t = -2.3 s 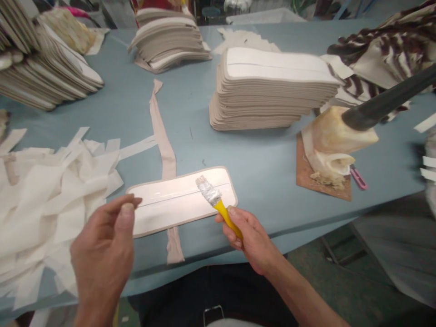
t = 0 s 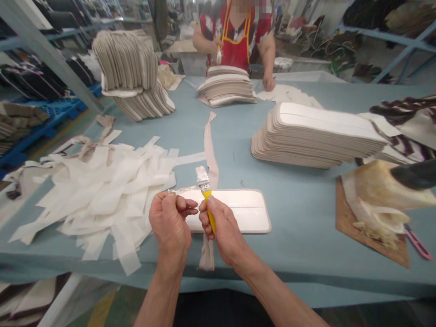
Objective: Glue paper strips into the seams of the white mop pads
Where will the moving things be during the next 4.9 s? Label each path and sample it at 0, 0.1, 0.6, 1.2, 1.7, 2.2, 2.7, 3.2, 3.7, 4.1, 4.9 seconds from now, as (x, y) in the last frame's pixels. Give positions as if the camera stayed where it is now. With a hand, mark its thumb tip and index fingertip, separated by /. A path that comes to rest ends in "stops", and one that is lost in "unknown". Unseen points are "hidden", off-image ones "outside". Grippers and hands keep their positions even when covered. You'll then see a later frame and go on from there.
yellow-handled glue brush: (207, 196) (204, 197) (215, 186) (90, 258) outside outside outside outside outside outside outside
twisted gluey tape strand: (185, 190) (182, 190) (197, 179) outside outside outside outside outside outside outside outside
left hand: (176, 193)/(172, 199) (172, 192)/(169, 200) (172, 173)/(181, 182) outside outside outside outside outside outside outside outside
right hand: (208, 193)/(201, 211) (206, 192)/(198, 210) (212, 183)/(209, 201) (63, 272)/(90, 282) outside outside outside outside outside outside outside

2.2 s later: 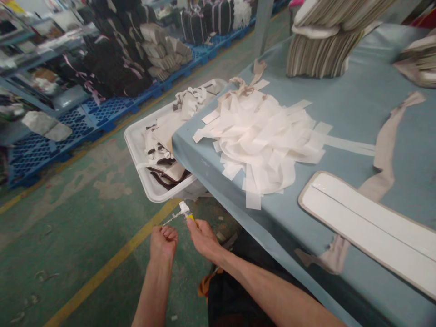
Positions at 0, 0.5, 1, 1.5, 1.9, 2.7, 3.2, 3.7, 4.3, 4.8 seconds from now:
yellow-handled glue brush: (190, 218) (197, 205) (209, 209) (213, 210) (216, 207) (209, 204) (212, 205) (208, 210) (219, 209) (220, 212)
twisted gluey tape strand: (172, 219) (179, 198) (183, 196) (189, 196) (190, 194) (189, 194) (193, 192) (183, 197) (197, 189) (197, 190)
left hand: (158, 215)/(165, 216) (165, 219)/(169, 227) (198, 206)/(199, 207) (195, 204)/(194, 207) (200, 199)/(200, 211) (192, 196)/(190, 203) (189, 197)/(184, 201) (186, 199)/(187, 206) (209, 209)/(200, 207) (202, 199)/(201, 207)
right hand: (186, 216)/(193, 234) (195, 208)/(204, 220) (202, 214)/(212, 228) (209, 215)/(217, 227) (215, 212)/(217, 221) (210, 201)/(217, 225) (213, 199)/(214, 220) (205, 208)/(211, 241) (211, 211)/(221, 233) (212, 216)/(223, 230)

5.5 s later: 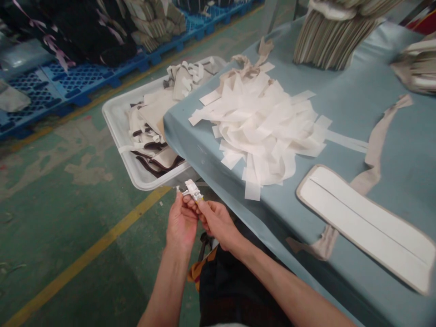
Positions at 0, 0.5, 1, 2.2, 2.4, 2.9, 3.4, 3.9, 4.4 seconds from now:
yellow-handled glue brush: (200, 202) (204, 199) (204, 200) (201, 211) (206, 210) (216, 203) (216, 200) (221, 202) (222, 201)
twisted gluey tape strand: (182, 192) (185, 189) (179, 192) (179, 200) (179, 202) (189, 199) (210, 197) (206, 202) (204, 199)
left hand: (181, 187)/(184, 199) (176, 188)/(177, 199) (167, 195)/(166, 206) (166, 199)/(172, 200) (164, 199)/(169, 201) (170, 198)/(180, 204) (187, 207)/(180, 211) (214, 204)/(209, 195) (207, 197)/(206, 203)
right hand: (197, 195)/(200, 214) (204, 190)/(202, 209) (198, 197)/(203, 212) (206, 203)/(198, 225) (211, 199)/(200, 225) (218, 194)/(208, 216) (216, 197)/(211, 220) (216, 204)/(221, 226) (217, 203)/(221, 223)

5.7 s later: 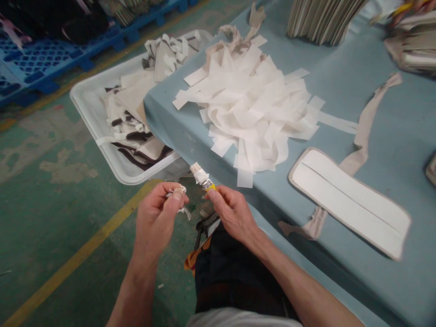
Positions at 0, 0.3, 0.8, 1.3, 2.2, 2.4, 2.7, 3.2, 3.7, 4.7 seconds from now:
twisted gluey tape strand: (181, 198) (184, 191) (188, 193) (187, 197) (185, 201) (183, 196) (189, 197) (188, 193) (190, 197) (196, 194)
left hand: (180, 191)/(184, 197) (189, 190)/(189, 193) (193, 193)/(192, 193) (191, 193)/(190, 197) (187, 199)/(186, 201) (187, 194)/(186, 196) (195, 194)/(192, 194) (194, 189)/(191, 195) (196, 197)/(193, 201) (204, 195)/(199, 194)
right hand: (207, 190)/(209, 206) (207, 195)/(204, 203) (209, 197)/(202, 197) (206, 197)/(202, 199) (206, 193)/(205, 204) (206, 195)/(200, 202) (210, 195)/(202, 197) (209, 196)/(203, 196) (206, 193)/(201, 193) (208, 192)/(204, 204)

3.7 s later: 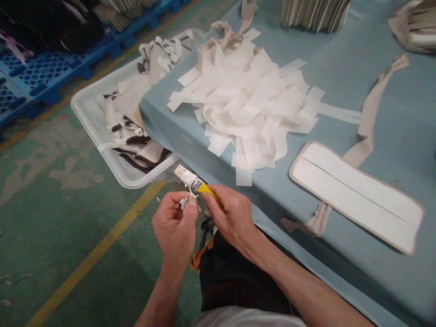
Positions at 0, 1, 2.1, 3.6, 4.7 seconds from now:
yellow-handled glue brush: (203, 188) (206, 189) (212, 188) (243, 211) (241, 212)
twisted gluey tape strand: (187, 199) (194, 195) (183, 201) (181, 187) (184, 182)
flat white tape strip: hidden hidden (200, 172) (231, 197) (230, 198)
left hand: (193, 199)/(191, 202) (201, 196)/(198, 195) (180, 191)/(178, 195) (179, 188)/(176, 190) (178, 175)/(176, 175)
right hand: (204, 194)/(199, 194) (206, 193)/(204, 205) (214, 186)/(204, 202) (249, 212)/(241, 228) (246, 213)/(244, 229)

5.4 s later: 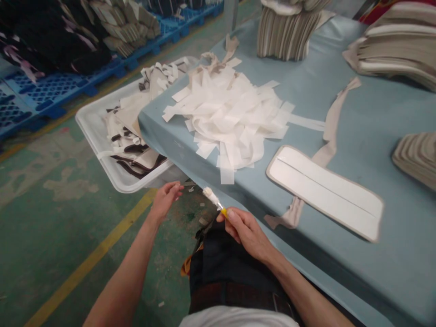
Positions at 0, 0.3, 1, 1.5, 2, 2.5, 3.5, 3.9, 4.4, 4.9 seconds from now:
yellow-handled glue brush: (223, 212) (232, 211) (238, 207) (236, 208) (235, 209) (239, 208) (248, 207) (247, 205) (244, 207) (242, 205)
flat white tape strip: (213, 198) (224, 194) (226, 193) (220, 194) (219, 196) (218, 196) (222, 195) (222, 195) (221, 198) (218, 198)
left hand: (180, 183)/(180, 184) (197, 196)/(198, 200) (230, 202)/(219, 204) (218, 201)/(219, 204) (218, 201)/(219, 208) (216, 204)/(215, 211) (214, 200)/(211, 213) (216, 199)/(212, 211) (221, 201)/(209, 215) (214, 203)/(204, 217)
right hand: (227, 208)/(219, 225) (238, 204)/(219, 228) (243, 207)/(237, 225) (239, 207)/(233, 225) (239, 206)/(229, 223) (246, 203)/(234, 226) (252, 201)/(248, 229) (254, 199)/(245, 226) (247, 206)/(239, 229) (248, 201)/(234, 227)

